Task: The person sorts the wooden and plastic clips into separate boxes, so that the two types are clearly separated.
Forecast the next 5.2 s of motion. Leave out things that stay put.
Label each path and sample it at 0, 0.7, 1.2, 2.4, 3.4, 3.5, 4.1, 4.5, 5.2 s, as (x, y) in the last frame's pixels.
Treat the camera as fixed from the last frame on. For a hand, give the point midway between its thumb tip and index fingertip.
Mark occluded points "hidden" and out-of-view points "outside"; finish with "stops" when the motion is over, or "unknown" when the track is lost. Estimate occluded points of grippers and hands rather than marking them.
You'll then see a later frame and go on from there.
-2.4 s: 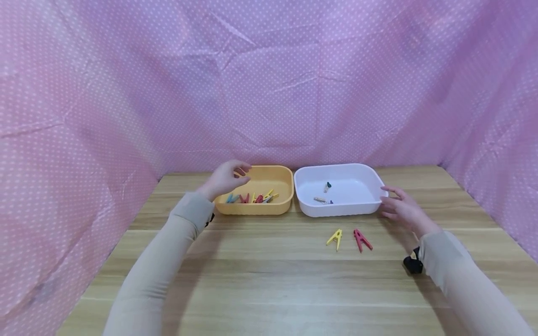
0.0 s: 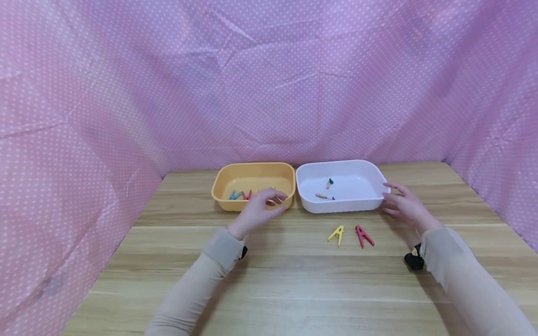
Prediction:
left hand: (285, 205) (305, 219) (321, 224) (343, 240) (347, 237) (347, 237) (345, 241) (347, 239) (343, 235)

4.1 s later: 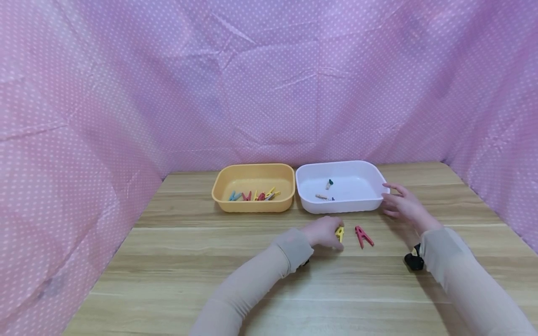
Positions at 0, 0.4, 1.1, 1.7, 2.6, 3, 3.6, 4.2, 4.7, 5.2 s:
yellow plastic clothespin: (340, 233) (340, 233) (338, 230) (333, 228) (312, 224) (302, 221) (293, 220) (275, 212) (263, 206) (254, 193)
left hand: (344, 240) (345, 238) (341, 234) (337, 232) (317, 228) (306, 225) (295, 222) (277, 215) (264, 208) (254, 195)

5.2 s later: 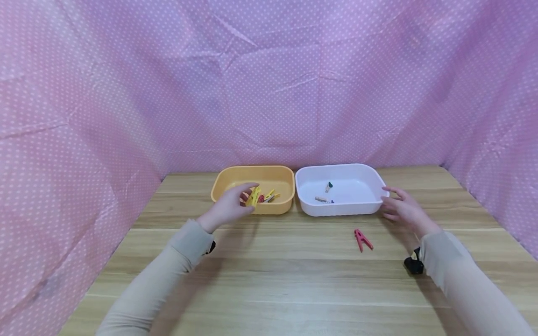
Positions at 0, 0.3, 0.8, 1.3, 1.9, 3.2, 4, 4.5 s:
yellow plastic clothespin: (254, 196) (252, 186) (253, 181) (257, 175) (261, 175) (269, 191) stops
left hand: (254, 197) (252, 188) (252, 181) (255, 177) (260, 177) (268, 177) (277, 185) (284, 194)

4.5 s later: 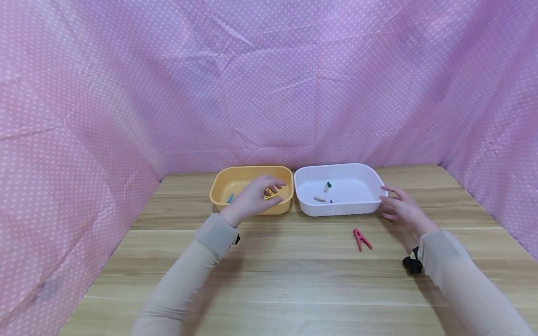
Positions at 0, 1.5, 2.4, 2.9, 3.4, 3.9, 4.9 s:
red plastic clothespin: (361, 238) (361, 238) (361, 238) (361, 238) (361, 238) (360, 240) (357, 259)
left hand: (282, 194) (320, 219) (352, 236) (368, 256) unknown

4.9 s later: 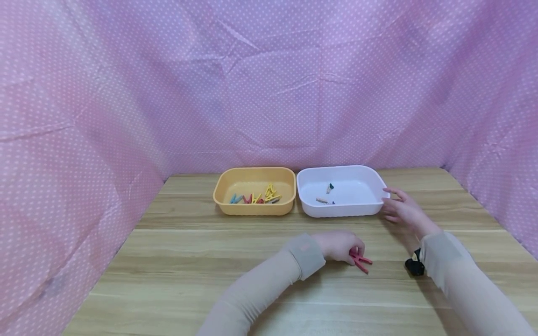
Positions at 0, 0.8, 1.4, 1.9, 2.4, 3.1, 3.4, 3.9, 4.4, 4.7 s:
red plastic clothespin: (359, 260) (356, 260) (347, 256) (342, 251) (336, 250) (322, 249) (313, 247) (296, 238) (282, 229) (271, 224)
left hand: (357, 265) (356, 265) (348, 261) (344, 257) (339, 256) (325, 254) (317, 252) (298, 241) (281, 232) (272, 227)

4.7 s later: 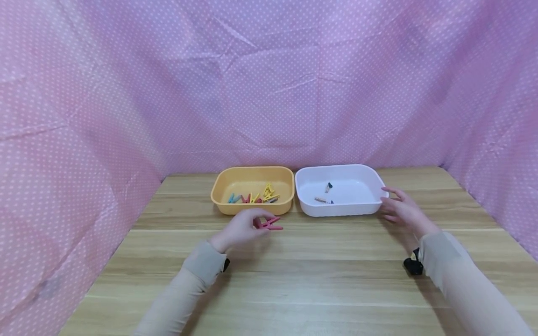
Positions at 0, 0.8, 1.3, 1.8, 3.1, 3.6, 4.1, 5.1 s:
red plastic clothespin: (270, 225) (253, 211) (244, 202) (239, 196) (246, 174) (247, 195) stops
left hand: (271, 228) (253, 214) (242, 204) (239, 197) (245, 176) (250, 174) (252, 176) (255, 194)
right hand: (381, 194) (379, 194) (381, 193) (381, 193) (381, 193) (381, 194) (380, 194) (393, 190)

